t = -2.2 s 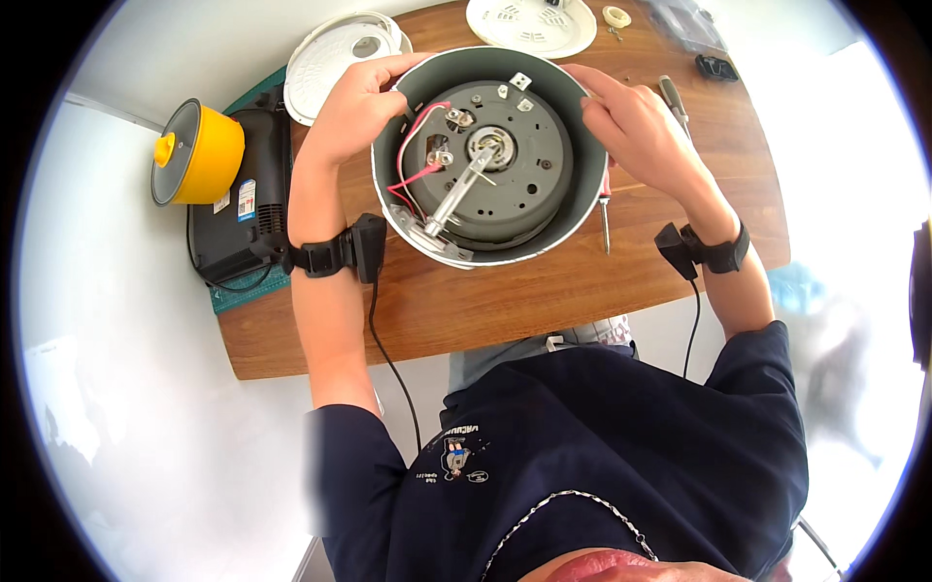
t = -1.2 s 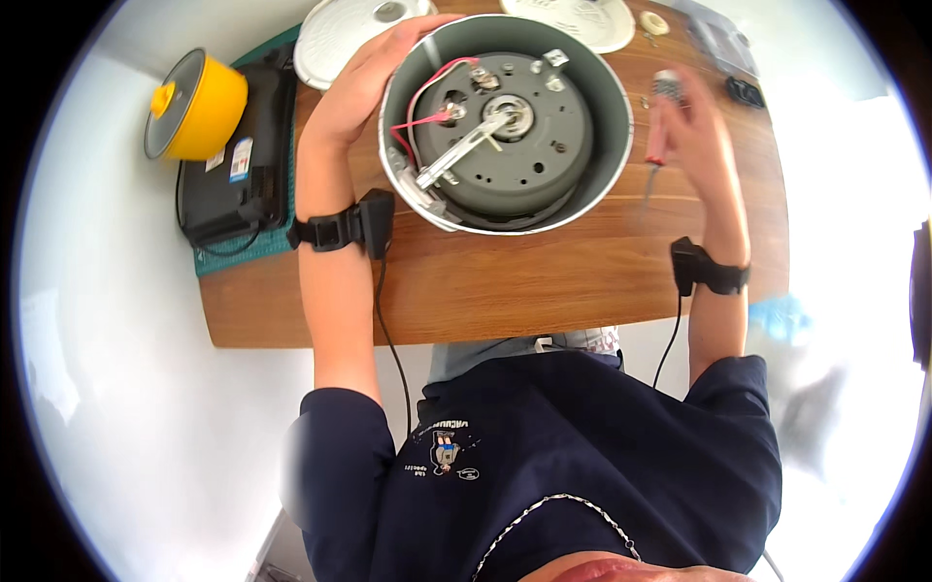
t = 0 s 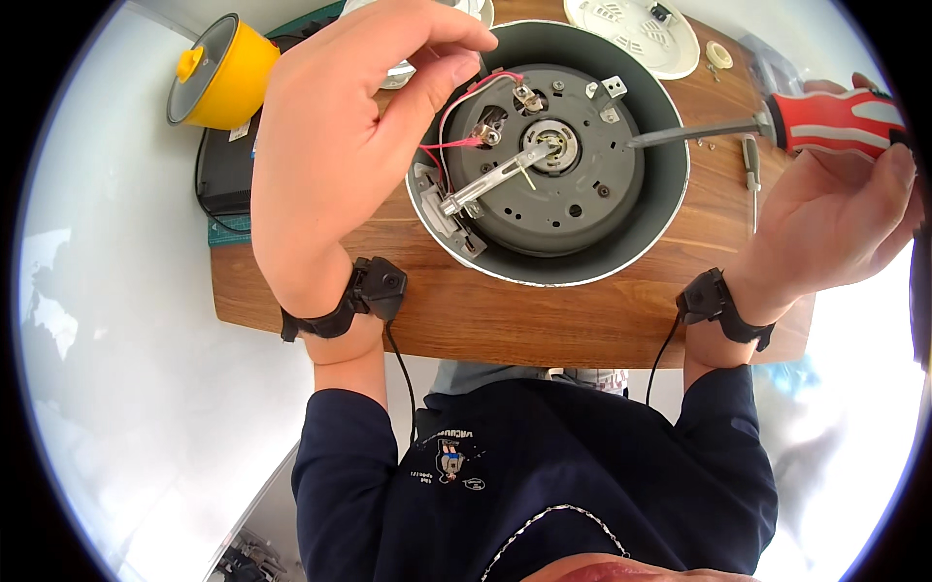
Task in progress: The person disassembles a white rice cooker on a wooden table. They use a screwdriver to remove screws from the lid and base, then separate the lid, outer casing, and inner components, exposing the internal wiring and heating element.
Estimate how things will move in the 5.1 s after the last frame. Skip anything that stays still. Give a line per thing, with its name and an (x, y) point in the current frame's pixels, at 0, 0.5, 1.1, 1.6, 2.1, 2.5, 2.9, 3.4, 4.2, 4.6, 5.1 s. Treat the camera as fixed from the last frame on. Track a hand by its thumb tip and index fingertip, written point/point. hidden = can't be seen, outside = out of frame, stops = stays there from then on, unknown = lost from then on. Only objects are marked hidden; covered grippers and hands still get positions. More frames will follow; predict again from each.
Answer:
red stars-and-stripes screwdriver: (801, 122) (401, 75) (195, 264) (252, 277) (213, 351) (287, 190) (276, 155) (292, 235) (176, 388) (242, 299) (204, 346)
left hand: (457, 64)/(474, 51) (462, 117)/(475, 106) (478, 129)/(491, 116) (483, 136)/(489, 123) (490, 153)/(493, 135) (484, 140)/(491, 124) (487, 142)/(494, 123) (485, 142)/(501, 116) (481, 140)/(479, 112) (476, 136)/(475, 113) (470, 139)/(463, 120)

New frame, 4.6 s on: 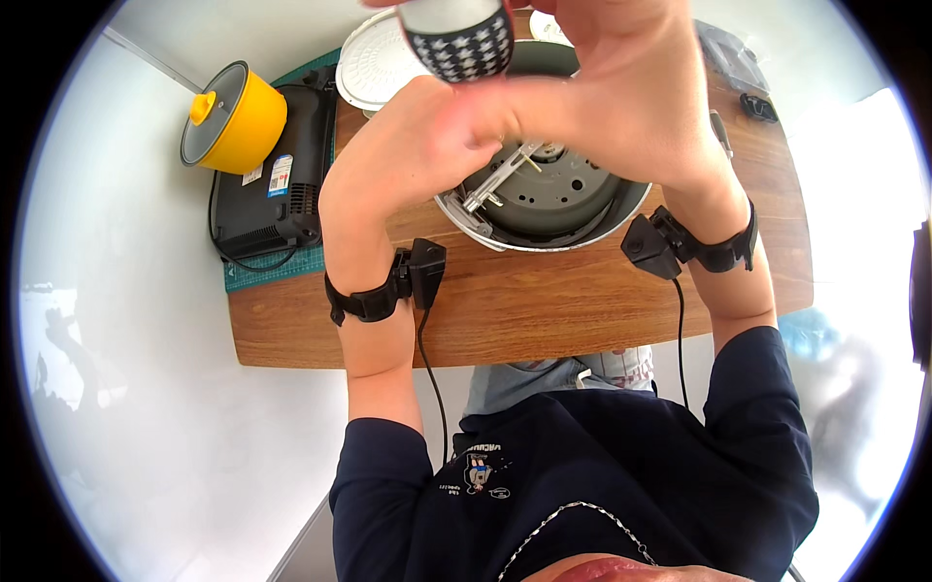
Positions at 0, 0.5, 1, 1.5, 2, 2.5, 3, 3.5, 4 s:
red stars-and-stripes screwdriver: (463, 52) (476, 34) (487, 60) (464, 59) (468, 55) (476, 74) (472, 63) (475, 52) (479, 70)
right hand: (434, 93)/outside (452, 74)/outside (472, 39)/outside (457, 68)/outside (481, 59)/outside (505, 75)/outside (491, 63)/outside (495, 70)/outside (497, 72)/outside

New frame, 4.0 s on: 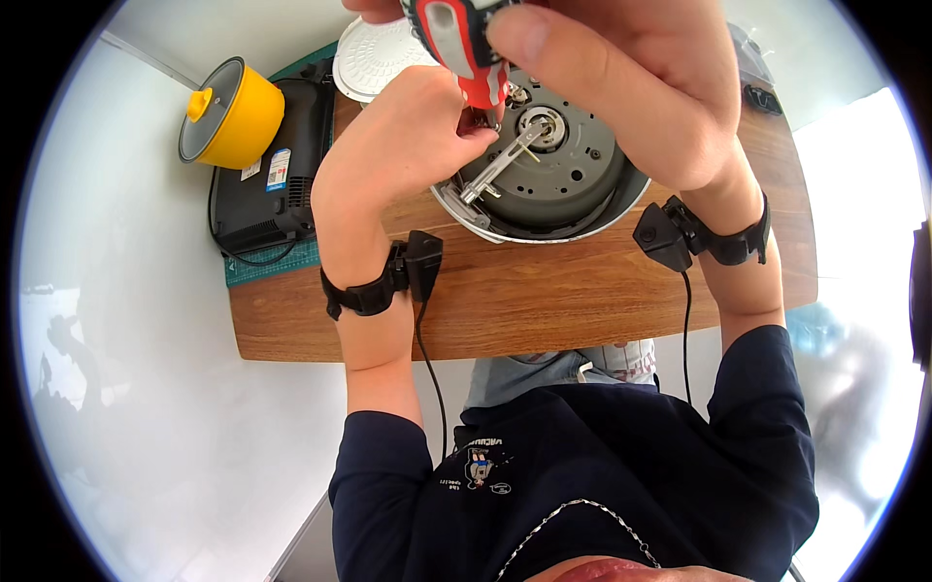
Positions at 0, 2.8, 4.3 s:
red stars-and-stripes screwdriver: (469, 52) (746, 27) (713, 19)
red wire with ring terminal: hidden (426, 122) (468, 133)
left hand: (490, 131)/(482, 114) (412, 83)/(413, 80) (403, 139)/(404, 137)

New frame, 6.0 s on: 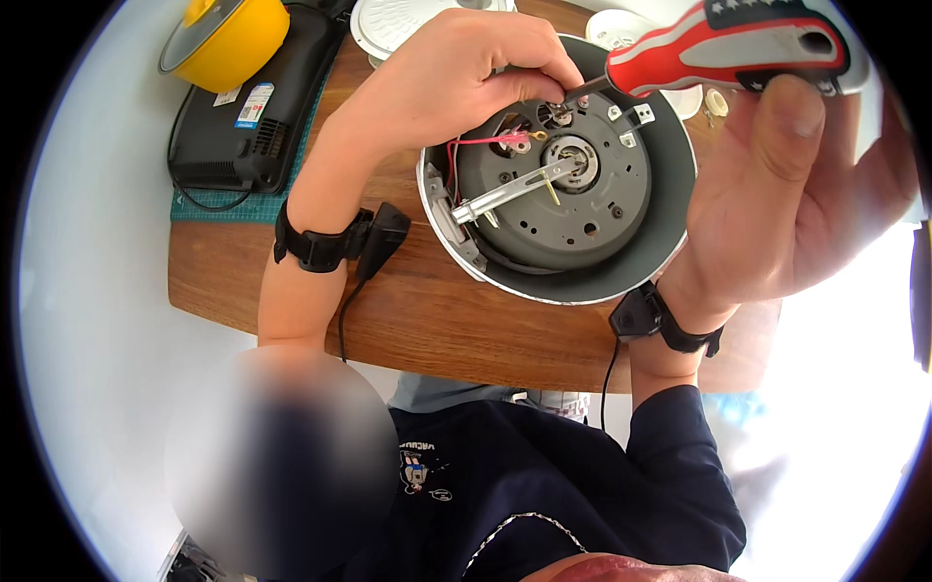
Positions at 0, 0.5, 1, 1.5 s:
red stars-and-stripes screwdriver: (699, 55) (640, 46) (639, 17) outside
left hand: (555, 93)/(572, 79) (535, 104)/(547, 95) (536, 109)/(554, 100) (535, 109)/(549, 94)

